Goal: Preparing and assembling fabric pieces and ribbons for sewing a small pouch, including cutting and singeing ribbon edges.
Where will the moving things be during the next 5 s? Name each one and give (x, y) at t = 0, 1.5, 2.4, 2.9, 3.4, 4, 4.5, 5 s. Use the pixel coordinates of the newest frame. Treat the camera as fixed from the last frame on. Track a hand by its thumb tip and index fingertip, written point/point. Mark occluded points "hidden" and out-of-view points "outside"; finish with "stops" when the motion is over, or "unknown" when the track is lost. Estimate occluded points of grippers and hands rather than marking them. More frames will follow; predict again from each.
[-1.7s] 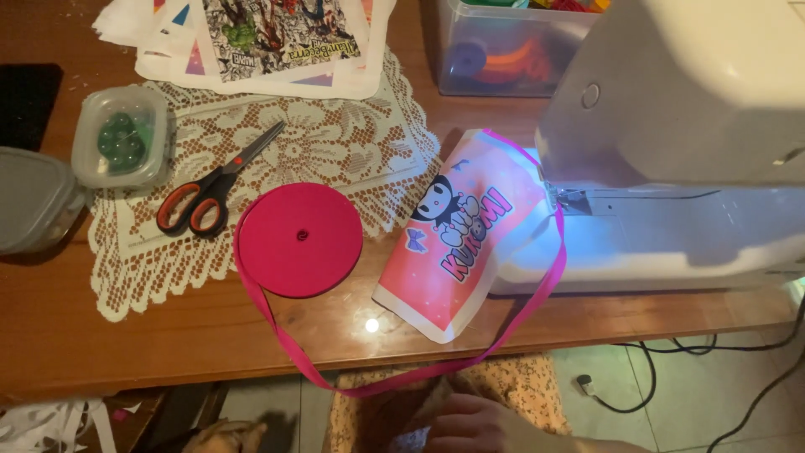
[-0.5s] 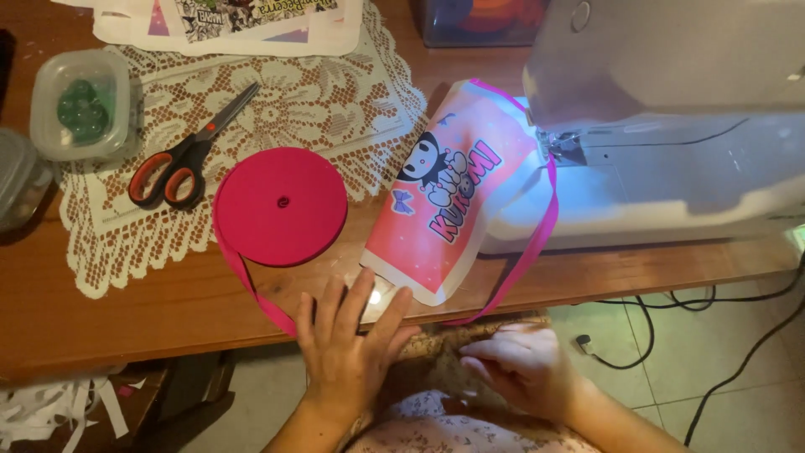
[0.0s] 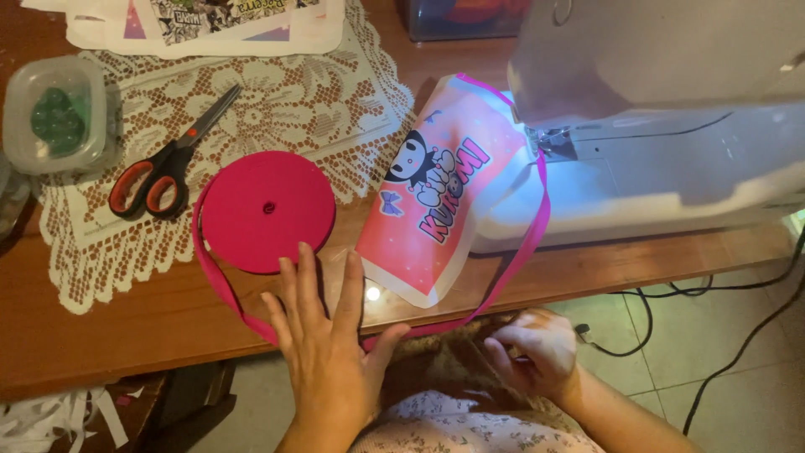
clear plastic container with green measuring tape: (59, 120) (59, 120) (59, 120) (59, 120) (92, 100) (234, 250) (254, 257) (242, 257)
clear plastic lid: (55, 113) (55, 113) (55, 113) (55, 113) (92, 91) (234, 248) (254, 255) (244, 249)
left hand: (409, 326)/(354, 255) (405, 348)/(419, 336) (334, 366)/(327, 377) (60, 182)/outside (129, 141)/(60, 102) (245, 287)/(180, 220) (180, 248)/(271, 251) (267, 280)/(139, 252)
right hand: (488, 341)/(492, 346) (525, 328)/(517, 309) (488, 366)/(485, 357) unknown

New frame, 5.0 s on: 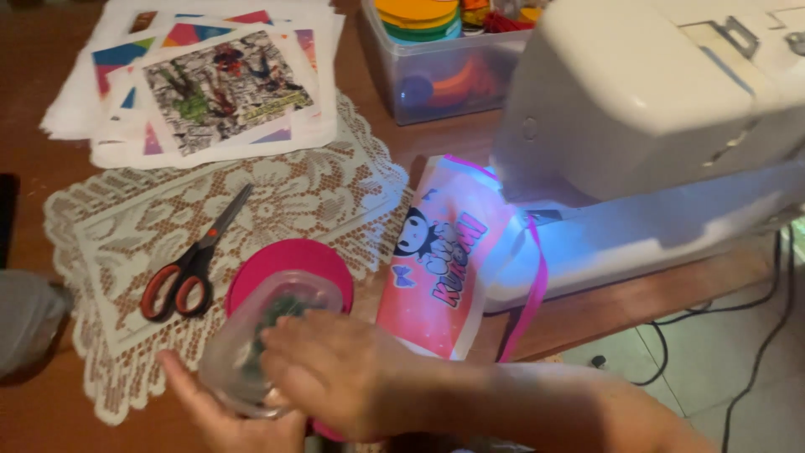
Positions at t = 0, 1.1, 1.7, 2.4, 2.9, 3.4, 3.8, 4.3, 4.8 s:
clear plastic container with green measuring tape: (268, 349) (243, 382) (228, 392) (222, 399) (198, 389) (118, 354) (87, 311) (156, 284) (156, 284)
clear plastic lid: (268, 340) (281, 212) stops
blue lighter: hidden (296, 336) (303, 325) (312, 312) (307, 315) (350, 272) (413, 280) (559, 319) (541, 321)
left hand: (289, 364)/(169, 356) (313, 379)/(206, 358) (301, 387)/(202, 353) (301, 390)/(197, 360) (283, 382)/(165, 364) (191, 346)/(74, 346) (134, 312)/(11, 333) (409, 366)/(393, 332) (459, 367)/(423, 348)
right hand: (274, 392)/(269, 359) (307, 317)/(300, 314) (312, 318)/(307, 316) (332, 303)/(311, 285) (323, 317)/(312, 298) (364, 289)/(359, 253) (428, 291)/(409, 276) (549, 324)/(537, 313) (541, 336)/(512, 312)

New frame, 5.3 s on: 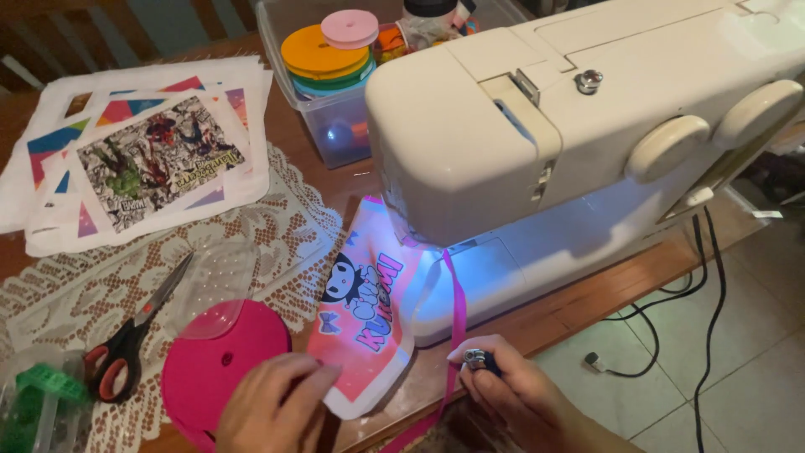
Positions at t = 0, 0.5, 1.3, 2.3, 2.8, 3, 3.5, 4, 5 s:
blue lighter: (479, 362) (458, 361) (400, 353) (362, 336) (339, 351) (330, 360) (301, 378) (304, 371) (306, 369)
pink Kuromi fabric piece: (365, 306) (332, 285) (321, 290) (329, 280) (324, 274) stops
left hand: (321, 386)/(335, 366) (224, 340)/(264, 319) (211, 341)/(246, 321) (215, 318)/(241, 306) (220, 318)/(243, 306) stops
right hand: (474, 372)/(451, 361) (454, 314)/(448, 374) (400, 325)/(397, 368) (377, 309)/(351, 331) (354, 317)/(325, 346) (343, 325)/(316, 357) (305, 349)/(286, 388) (308, 342)/(285, 382) (314, 345)/(292, 375)

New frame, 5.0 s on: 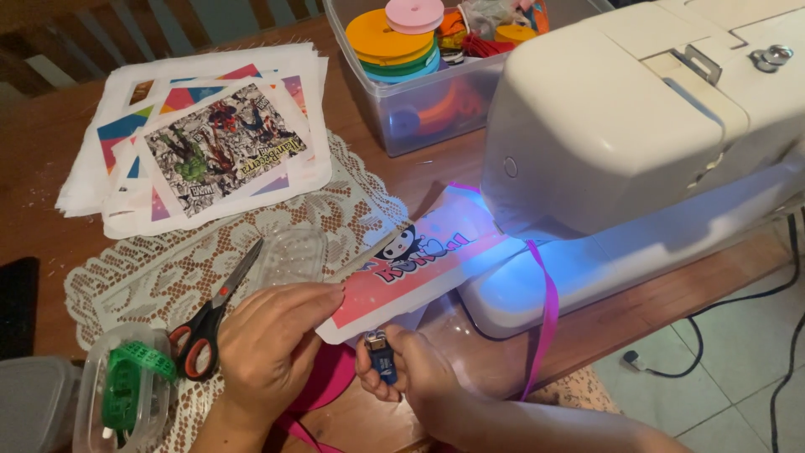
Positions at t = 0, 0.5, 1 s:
blue lighter: (381, 359) (406, 341) (424, 328)
right hand: (387, 335)/(368, 363) (414, 313)/(390, 345) (435, 303)/(407, 330)

